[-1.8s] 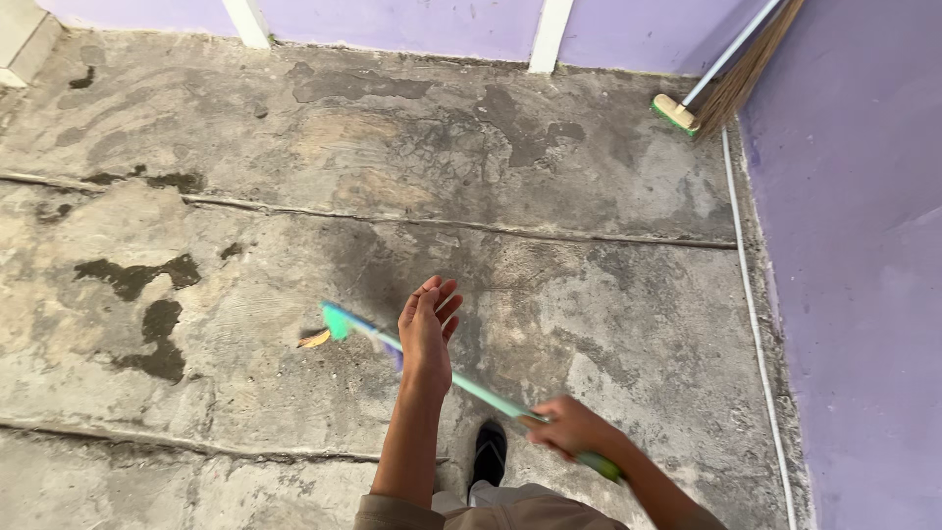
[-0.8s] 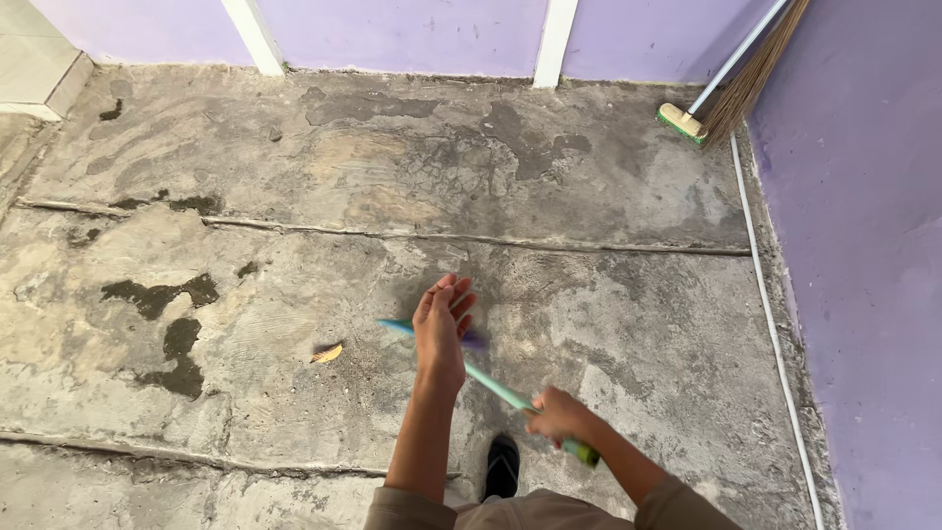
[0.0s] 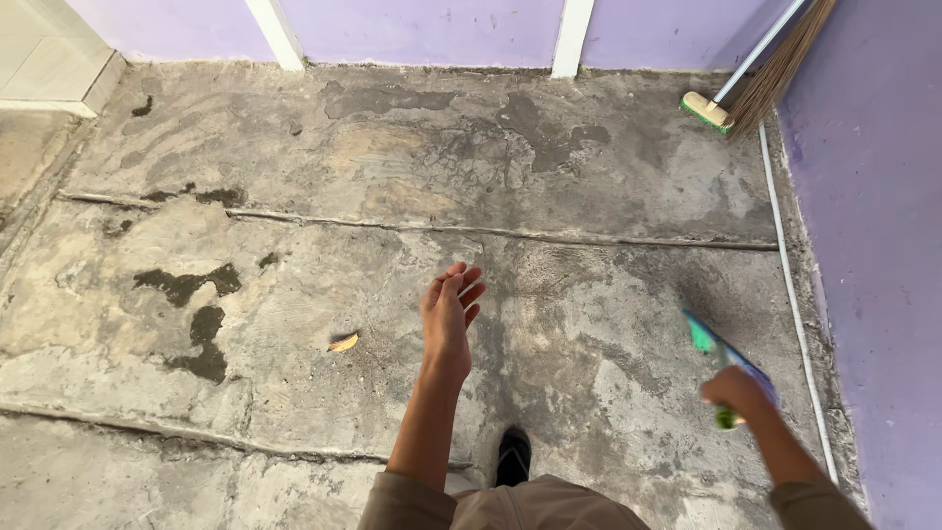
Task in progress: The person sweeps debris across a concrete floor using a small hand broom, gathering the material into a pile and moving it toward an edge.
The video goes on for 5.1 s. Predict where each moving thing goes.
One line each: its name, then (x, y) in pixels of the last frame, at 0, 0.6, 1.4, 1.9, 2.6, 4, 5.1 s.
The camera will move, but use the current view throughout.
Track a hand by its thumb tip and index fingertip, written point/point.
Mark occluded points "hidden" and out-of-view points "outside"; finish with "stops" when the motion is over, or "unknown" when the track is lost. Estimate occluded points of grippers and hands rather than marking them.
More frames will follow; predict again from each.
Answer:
green-handled broom with multicolored bristles: (724, 362) (482, 360) (678, 328) (470, 374) (724, 331) (657, 341) (743, 297)
left hand: (455, 278)/(465, 266) (439, 281)/(449, 270) (437, 277)/(446, 266) (450, 287)/(458, 275) (461, 279)/(467, 268) (465, 269)/(472, 258) (490, 233)/(497, 226)
right hand: (702, 394)/(714, 396) (533, 403)/(532, 400) (671, 363)/(682, 366) (528, 411)/(521, 402) (703, 368)/(720, 370) (654, 385)/(670, 386) (725, 341)/(738, 352)

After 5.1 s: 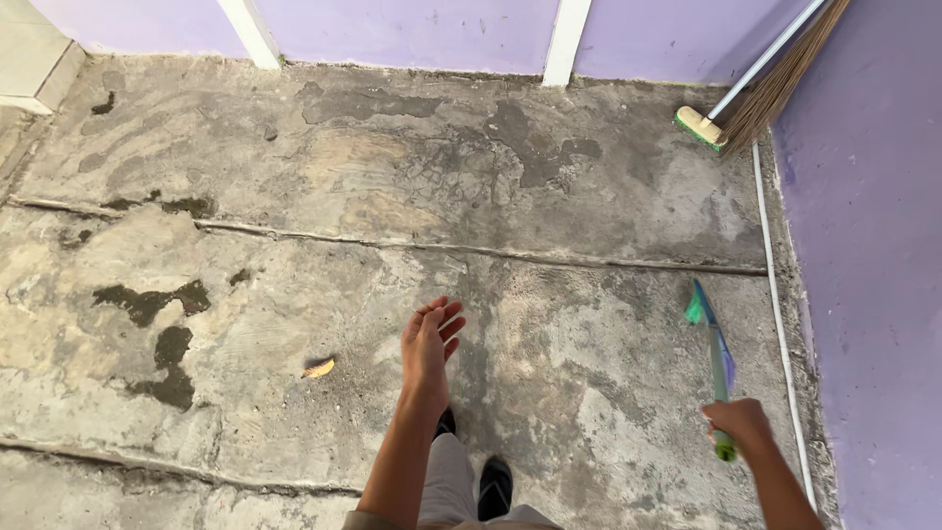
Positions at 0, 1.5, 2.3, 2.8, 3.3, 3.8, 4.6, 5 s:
green-handled broom with multicolored bristles: (717, 361) (540, 290) (554, 320) (527, 336) (437, 415) (625, 372) (366, 481) (526, 401)
left hand: (437, 311)/(447, 300) (350, 236)/(362, 226) (388, 244)/(400, 234) (387, 265)/(400, 254) (413, 314)/(429, 302) (334, 381)/(350, 362) (238, 426)/(257, 400) (193, 432)/(214, 405)
right hand: (696, 408)/(709, 419) (532, 338)/(541, 338) (599, 385)/(598, 376) (532, 391)/(541, 384) (490, 482)/(490, 464) (633, 434)/(633, 438) outside/(432, 522) (543, 465)/(553, 469)

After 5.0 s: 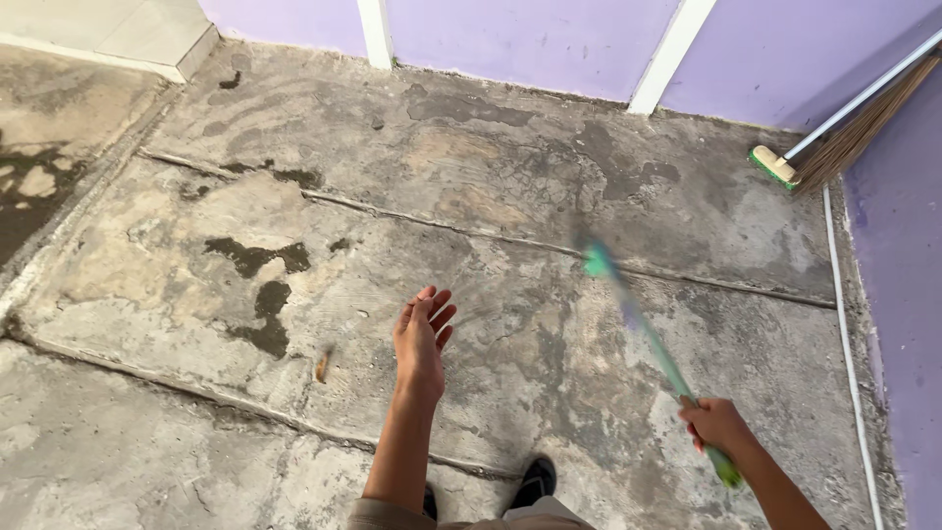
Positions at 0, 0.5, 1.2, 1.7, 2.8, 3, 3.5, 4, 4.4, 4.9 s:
green-handled broom with multicolored bristles: (658, 353) (517, 379) (611, 400) (492, 396) (579, 418) (466, 425) (527, 461) (625, 483) (427, 468) (631, 522)
left hand: (425, 302)/(434, 287) (393, 296)/(405, 283) (380, 307)/(394, 293) (370, 316)/(383, 303) (369, 333)/(385, 322) (372, 335)/(387, 326) (403, 344)/(419, 336) (407, 365)/(423, 356) (421, 383)/(436, 373) (433, 410)/(445, 398)
right hand: (675, 411)/(681, 418) (536, 447)/(549, 437) (638, 480)/(643, 459) (509, 471)/(512, 455) (563, 480)/(568, 475) (473, 507)/(481, 498) outside outside outside outside

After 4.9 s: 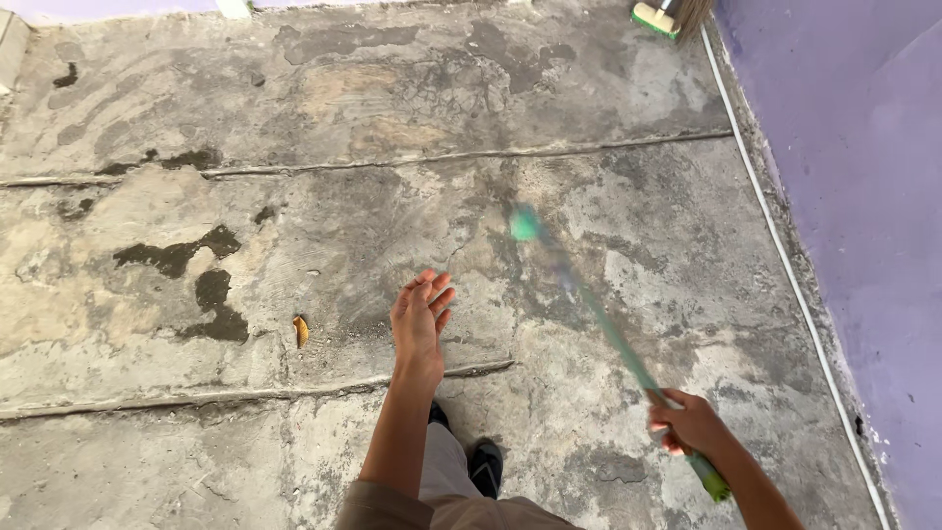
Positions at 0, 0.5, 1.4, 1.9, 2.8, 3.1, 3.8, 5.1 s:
green-handled broom with multicolored bristles: (617, 342) (537, 371) (659, 370) (466, 431) (587, 415) (421, 430) (560, 410) (566, 429)
left hand: (426, 285)/(433, 275) (406, 322)/(414, 308) (374, 353)/(385, 337) (321, 393)/(333, 372) (249, 415)/(265, 392) (222, 423)/(241, 397) (197, 433)/(217, 410) (186, 451)/(208, 422)
right hand: (652, 409)/(649, 401) (552, 440)/(559, 424) (666, 428)/(680, 426) (493, 496)/(509, 480) (576, 469)/(589, 471) (439, 491)/(449, 487) (564, 468)/(577, 468) (558, 483)/(571, 487)

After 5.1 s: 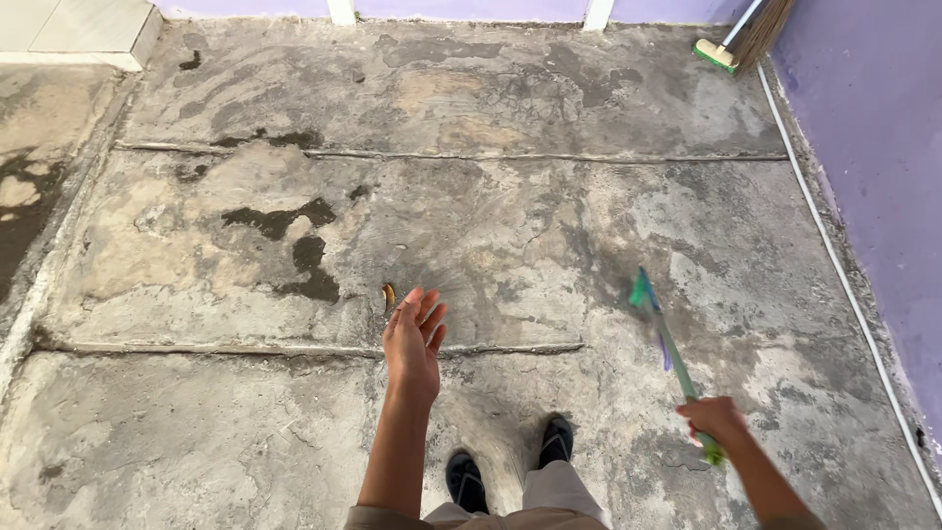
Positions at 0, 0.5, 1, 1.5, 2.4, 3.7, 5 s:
green-handled broom with multicolored bristles: (676, 361) (479, 373) (627, 350) (594, 324) (673, 231) (638, 229) (577, 209)
left hand: (412, 304)/(419, 290) (392, 304)/(400, 292) (399, 298)/(407, 287) (405, 284)/(412, 274) (465, 197)/(469, 191) (453, 146)/(454, 142) (375, 85)/(383, 91)
right hand: (671, 407)/(679, 414) (519, 425)/(522, 425) (667, 415)/(664, 403) (595, 371)/(600, 376) (690, 264)/(693, 276) (668, 265)/(667, 269) (614, 241)/(613, 243)

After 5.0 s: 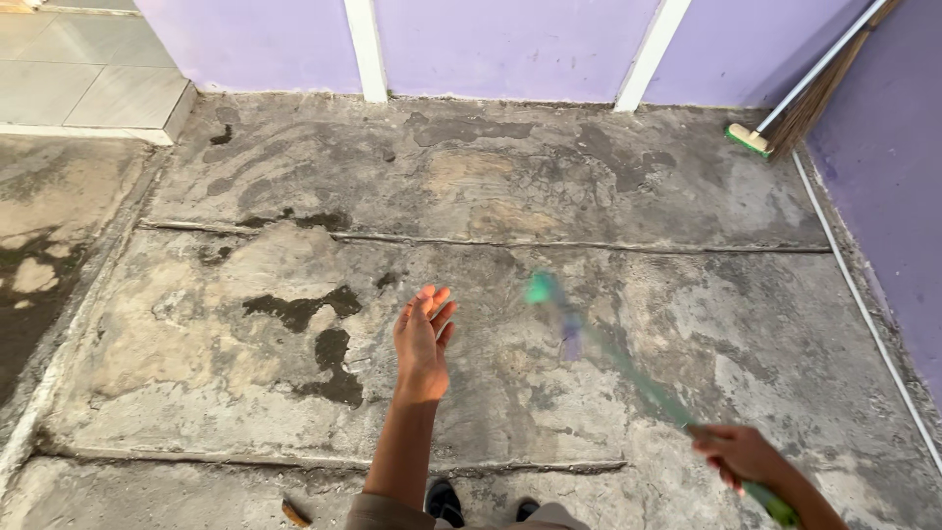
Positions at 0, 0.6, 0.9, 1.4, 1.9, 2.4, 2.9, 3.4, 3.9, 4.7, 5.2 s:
green-handled broom with multicolored bristles: (648, 387) (527, 394) (453, 424) (673, 386) (548, 387) (488, 392) (661, 328) (505, 341) (607, 282) (492, 281) (578, 245)
left hand: (425, 294)/(433, 291) (402, 294)/(412, 286) (409, 294)/(419, 288) (406, 288)/(416, 281) (396, 294)/(406, 290) (403, 288)/(412, 282) (419, 251)/(428, 247) (440, 219)/(446, 214) (448, 191)/(452, 186) (426, 183)/(425, 178) (415, 189)/(417, 183)
right hand: (699, 446)/(694, 438) (544, 449)/(547, 448) (514, 473)/(507, 461) (701, 426)/(705, 437) (550, 438)/(555, 436) (551, 452)/(542, 436) (654, 362)/(664, 377) (541, 379)/(550, 369) (662, 316)/(654, 313) (531, 309)/(534, 309) (630, 267)/(621, 267)

